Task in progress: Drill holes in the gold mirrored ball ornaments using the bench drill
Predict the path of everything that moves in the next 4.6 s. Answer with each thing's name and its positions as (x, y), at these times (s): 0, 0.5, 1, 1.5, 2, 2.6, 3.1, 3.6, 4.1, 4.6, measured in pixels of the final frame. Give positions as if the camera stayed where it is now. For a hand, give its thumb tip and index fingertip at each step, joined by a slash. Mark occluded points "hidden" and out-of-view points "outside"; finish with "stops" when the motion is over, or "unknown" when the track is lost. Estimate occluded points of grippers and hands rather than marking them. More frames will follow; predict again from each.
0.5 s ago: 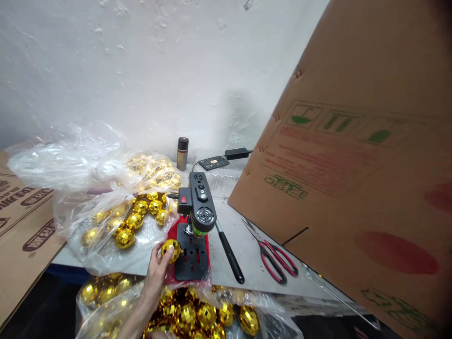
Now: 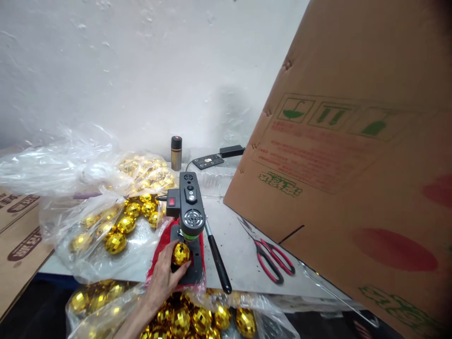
gold mirrored ball: (181, 253) (186, 253) (189, 255) (190, 255) (190, 254) (190, 253) (191, 254) hidden hidden hidden
gold mirrored ball: (116, 243) (116, 243) (116, 243) (116, 243) (116, 243) (116, 243) (116, 243) (116, 243) (120, 238) (157, 248)
black-handled bench drill lever: (218, 262) (218, 262) (213, 270) (214, 268) (215, 271) (213, 273) (208, 274) (215, 261) (217, 267) (220, 256)
left hand: (184, 261)/(178, 243) (191, 259)/(188, 245) (192, 262)/(190, 247) (193, 263)/(190, 249) (194, 262)/(190, 248) (194, 262)/(191, 246) (195, 262)/(191, 245) (162, 315)/(165, 289) (132, 232)/(129, 229) (164, 244)/(164, 239)

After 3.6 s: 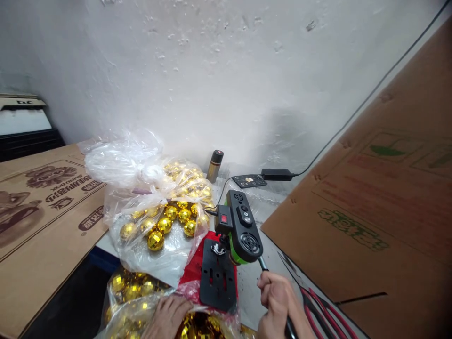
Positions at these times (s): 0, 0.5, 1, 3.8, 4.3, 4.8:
gold mirrored ball: (155, 241) (164, 237) (198, 261) (222, 276) stops
black-handled bench drill lever: (278, 302) (278, 309) (288, 300) hidden (264, 308) (270, 309)
left hand: (188, 332)/(193, 305) (169, 233)/(164, 229) (201, 257)/(197, 251) (221, 289)/(221, 269) stops
right hand: (272, 282)/(264, 309) (270, 284)/(260, 307) (283, 269)/(273, 298) unknown

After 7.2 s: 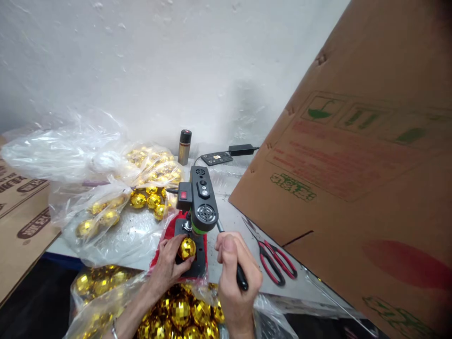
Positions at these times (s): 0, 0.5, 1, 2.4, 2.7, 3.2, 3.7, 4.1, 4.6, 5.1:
gold mirrored ball: (187, 248) (192, 246) (192, 247) (194, 247) (194, 248) (179, 288) hidden hidden hidden hidden
gold mirrored ball: (160, 212) (160, 212) (160, 212) (160, 212) (160, 212) (160, 212) (161, 210) (158, 214) (182, 242) (190, 246)
black-handled bench drill lever: (234, 261) (234, 263) (225, 271) (224, 268) (211, 267) (234, 260) (228, 263) (232, 261) stops
left hand: (188, 255)/(187, 237) (197, 254)/(194, 241) (196, 256)/(194, 242) (197, 256)/(196, 238) (197, 256)/(196, 238) (183, 299)/(183, 269) (163, 213)/(163, 208) (165, 211)/(161, 208) (186, 246)/(178, 231) (193, 255)/(191, 236)
right hand: (227, 240)/(216, 260) (227, 243)/(217, 261) (224, 264)/(210, 274) (225, 263)/(208, 274) (213, 265)/(202, 271) (228, 238)/(218, 259) (225, 245)/(214, 267) (228, 240)/(216, 262) (227, 241)/(217, 259) (227, 245)/(218, 261)

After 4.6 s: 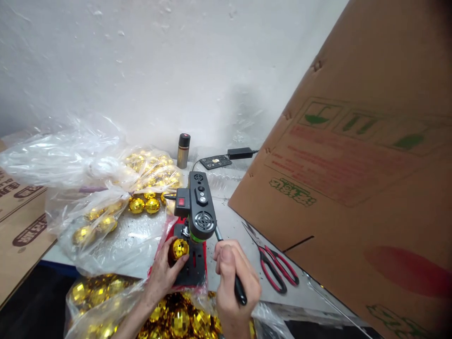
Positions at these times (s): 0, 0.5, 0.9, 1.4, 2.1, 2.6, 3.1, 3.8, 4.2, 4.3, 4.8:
gold mirrored ball: (179, 249) (188, 252) (190, 254) (190, 254) (191, 254) (191, 253) (192, 253) (181, 292) hidden hidden hidden
black-handled bench drill lever: (231, 270) (231, 274) (227, 278) (222, 279) (222, 282) (221, 280) (215, 279) (230, 271) (225, 274) (226, 274) (229, 273)
left hand: (184, 253)/(176, 237) (191, 262)/(189, 242) (194, 263)/(192, 244) (196, 262)/(192, 249) (195, 262)/(192, 248) (195, 263)/(193, 244) (195, 263)/(193, 243) (184, 298)/(182, 274) (170, 275)/(173, 272) (162, 243)/(165, 239) (161, 208)/(156, 205)
right hand: (224, 250)/(213, 269) (224, 254)/(215, 271) (223, 263)/(211, 283) (221, 272)/(206, 284) (219, 272)/(207, 282) (221, 270)/(207, 282) (218, 273)/(204, 284) (224, 248)/(216, 274) (221, 256)/(211, 279) (221, 257)/(211, 280) (224, 253)/(214, 277)

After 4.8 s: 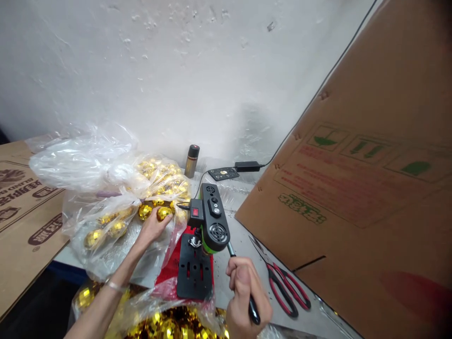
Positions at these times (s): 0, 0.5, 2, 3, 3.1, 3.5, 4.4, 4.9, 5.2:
gold mirrored ball: (164, 214) (188, 260) (197, 268) (198, 265) (198, 266) (199, 265) hidden hidden hidden
black-handled bench drill lever: (245, 287) (246, 289) (236, 293) (235, 294) (235, 295) (226, 292) (243, 291) stops
left hand: (170, 216)/(165, 212) (192, 265)/(184, 250) (201, 276)/(199, 260) (199, 275)/(199, 254) (198, 275)/(199, 254) (200, 274)/(199, 254) outside (153, 230)/(157, 224) (153, 212)/(150, 204)
right hand: (240, 266)/(229, 290) (240, 268)/(228, 285) (237, 286)/(220, 298) (235, 285)/(219, 295) (236, 285)/(219, 295) (228, 291)/(214, 296) (230, 273)/(227, 297) (232, 272)/(227, 290) (230, 272)/(225, 290)

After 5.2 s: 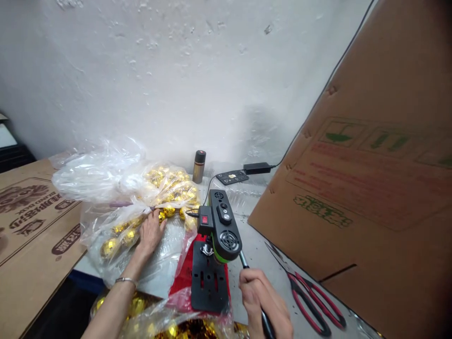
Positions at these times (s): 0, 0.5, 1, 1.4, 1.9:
gold mirrored ball: (158, 217) (183, 265) (198, 270) (206, 270) (210, 273)
left hand: (164, 220)/(160, 212) (184, 253)/(185, 254) (200, 266)/(192, 257) (207, 278)/(200, 258) (213, 287)/(210, 265)
right hand: (245, 283)/(240, 303) (247, 281)/(243, 305) (247, 273)/(248, 300) (249, 277)/(247, 302) (248, 282)/(245, 305)

